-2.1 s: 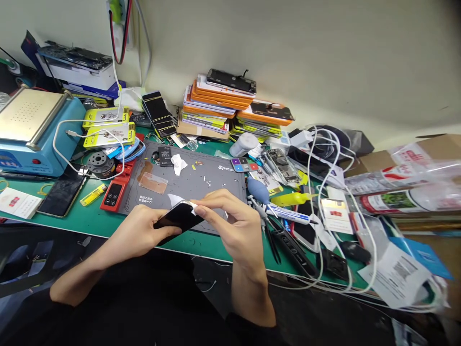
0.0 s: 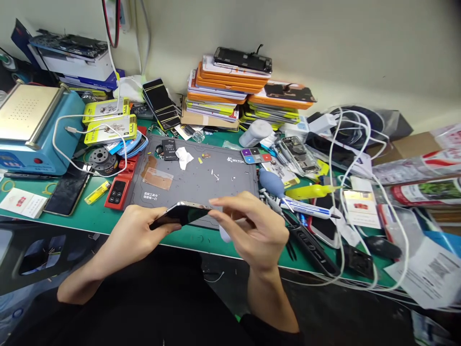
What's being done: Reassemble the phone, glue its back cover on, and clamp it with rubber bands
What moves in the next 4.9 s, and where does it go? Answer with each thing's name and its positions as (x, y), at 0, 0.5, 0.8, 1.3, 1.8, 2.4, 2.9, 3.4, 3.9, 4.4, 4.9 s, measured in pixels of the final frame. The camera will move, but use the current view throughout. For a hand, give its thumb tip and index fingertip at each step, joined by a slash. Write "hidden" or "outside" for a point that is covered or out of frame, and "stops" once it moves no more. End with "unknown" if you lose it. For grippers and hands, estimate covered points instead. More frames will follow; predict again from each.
white-backed smartphone: (180, 215) (181, 217) (181, 215) (179, 215) (182, 213) (188, 209) (186, 207) (180, 209) (181, 207) (186, 206) (197, 199)
white cleaning wipe: (225, 231) (226, 221) (229, 221) (217, 205) (216, 212) (221, 212) (217, 211) (208, 206) (210, 205) (215, 206) (220, 201)
left hand: (176, 224)/(174, 228) (175, 224)/(180, 221) (174, 223)/(170, 229) (180, 225)/(168, 230) (193, 220)/(171, 218) (196, 218)/(172, 217) (190, 214)/(172, 222) (183, 215)/(169, 223) (189, 216)/(168, 221) (185, 207)/(185, 202) (191, 207)/(202, 201)
right hand: (211, 210)/(211, 202) (213, 212)/(208, 211) (210, 207)/(207, 211) (235, 195)/(220, 178) (219, 203)/(216, 201) (224, 203)/(221, 209) (218, 199)/(217, 198) (207, 195)/(205, 199) (208, 194)/(205, 193) (216, 201)/(222, 185) (220, 191)/(218, 185)

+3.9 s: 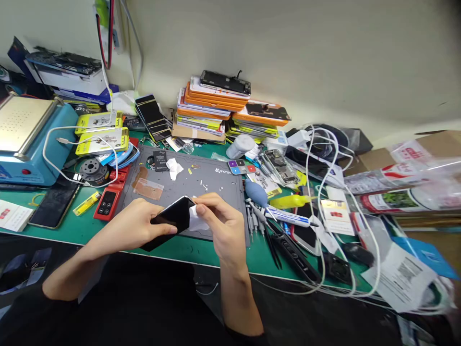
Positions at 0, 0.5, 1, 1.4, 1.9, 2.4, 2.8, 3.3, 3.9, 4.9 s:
white-backed smartphone: (170, 220) (174, 220) (185, 213) (188, 213) (194, 221) (199, 222) (203, 227) (193, 244) (159, 231) (169, 239)
white cleaning wipe: (197, 218) (201, 220) (205, 216) (199, 214) (204, 224) (216, 225) (246, 245) (241, 260) (211, 238) (198, 240)
left hand: (178, 229)/(157, 234) (174, 220)/(174, 214) (180, 221)/(189, 215) (164, 215)/(175, 214) (169, 220)/(176, 222) (180, 221)/(185, 219) (168, 225)/(167, 209) (157, 254)/(163, 232) (152, 238)/(157, 226) (180, 248)/(188, 237)
right hand: (195, 208)/(192, 206) (202, 215)/(208, 199) (205, 206)/(203, 200) (206, 212)/(196, 200) (204, 219)/(192, 210) (209, 224)/(201, 219) (237, 239)/(234, 234) (230, 253)/(227, 248) (223, 247)/(215, 227) (197, 237)/(191, 237)

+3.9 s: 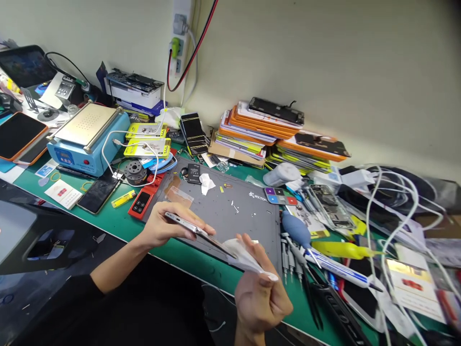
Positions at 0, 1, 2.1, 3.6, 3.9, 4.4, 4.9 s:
white-backed smartphone: (200, 235) (209, 245) (217, 253) (205, 259) (204, 263) (204, 263) (202, 259)
white cleaning wipe: (247, 258) (236, 255) (242, 267) (225, 264) (226, 267) (224, 267) (221, 266)
left hand: (195, 239)/(195, 230) (219, 257)/(230, 248) (225, 264)/(237, 260) (221, 276)/(239, 227) (222, 279)/(239, 219) stops
right hand: (260, 271)/(254, 248) (234, 252)/(232, 249) (250, 272)/(243, 264) (236, 277)/(218, 268) (239, 279)/(219, 271) stops

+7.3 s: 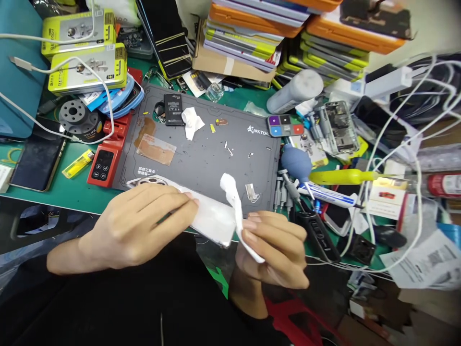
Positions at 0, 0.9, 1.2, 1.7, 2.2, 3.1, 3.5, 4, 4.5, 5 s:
white-backed smartphone: (192, 209) (181, 201) (183, 200) (189, 195) (188, 192) (190, 192) stops
white cleaning wipe: (237, 215) (228, 211) (222, 213) (219, 215) (218, 208) (246, 225) (214, 214) (217, 217) (224, 207) (221, 208)
left hand: (182, 215)/(196, 211) (185, 202)/(193, 204) (185, 202)/(194, 204) (188, 198)/(198, 195) (194, 195)/(198, 193) (192, 190)/(192, 193) (196, 191)/(194, 191) (194, 190)/(192, 192) (197, 190)/(194, 191) (197, 190)/(194, 189)
right hand: (242, 232)/(245, 233) (246, 204)/(247, 201) (237, 208)/(239, 203) (233, 216)/(234, 210) (224, 211)/(215, 216) (259, 212)/(262, 210) (226, 201)/(227, 196) (219, 198)/(219, 203) (238, 195)/(241, 203) (230, 202)/(237, 198)

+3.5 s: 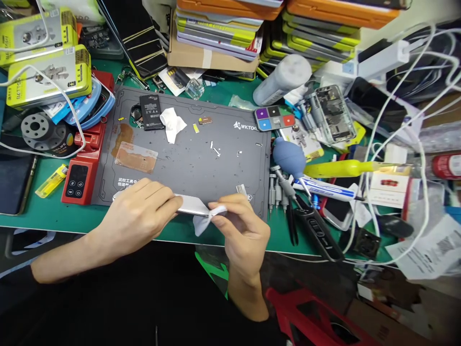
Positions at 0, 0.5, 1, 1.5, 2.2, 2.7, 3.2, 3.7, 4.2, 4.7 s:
white-backed smartphone: (173, 203) (170, 203) (173, 201) (173, 202) (169, 203) (170, 204) (165, 203) (193, 219) (276, 289) hidden
white cleaning wipe: (207, 219) (210, 222) (216, 211) (213, 212) (202, 213) (207, 199) (259, 218) (274, 216) (248, 206) (248, 206)
left hand: (177, 204)/(176, 203) (175, 203)/(175, 205) (177, 203)/(176, 203) (178, 203)/(176, 201) (173, 202)/(175, 204) (175, 203)/(173, 205) (171, 205)/(176, 203) (192, 224)/(202, 213) unknown
right hand: (211, 212)/(210, 208) (203, 209)/(203, 215) (225, 204)/(228, 212) (215, 212)/(219, 212) (208, 213)/(197, 213) (203, 215)/(192, 214) (276, 213)/(271, 200) (228, 227)/(219, 228) (337, 252)/(358, 265) unknown

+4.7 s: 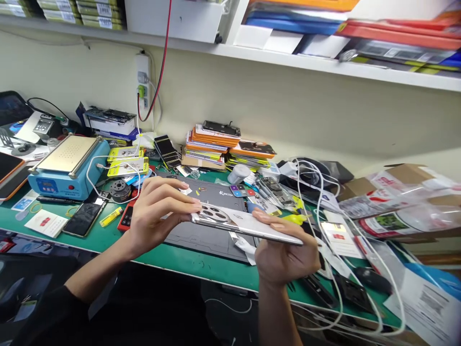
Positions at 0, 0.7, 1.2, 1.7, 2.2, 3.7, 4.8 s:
white-backed smartphone: (243, 224) (272, 179) (250, 147) (241, 144) (247, 147) (234, 149) (235, 169)
left hand: (195, 213)/(197, 213) (210, 167)/(218, 163) (208, 149)/(210, 135) (183, 136)/(194, 136) (190, 142)/(194, 136) (205, 150)/(216, 127) (248, 175)/(234, 178)
right hand: (265, 225)/(271, 229) (306, 194)/(318, 191) (270, 156)/(281, 153) (256, 154)/(267, 150) (258, 156)/(276, 154) (254, 162)/(255, 154) (250, 201)/(249, 194)

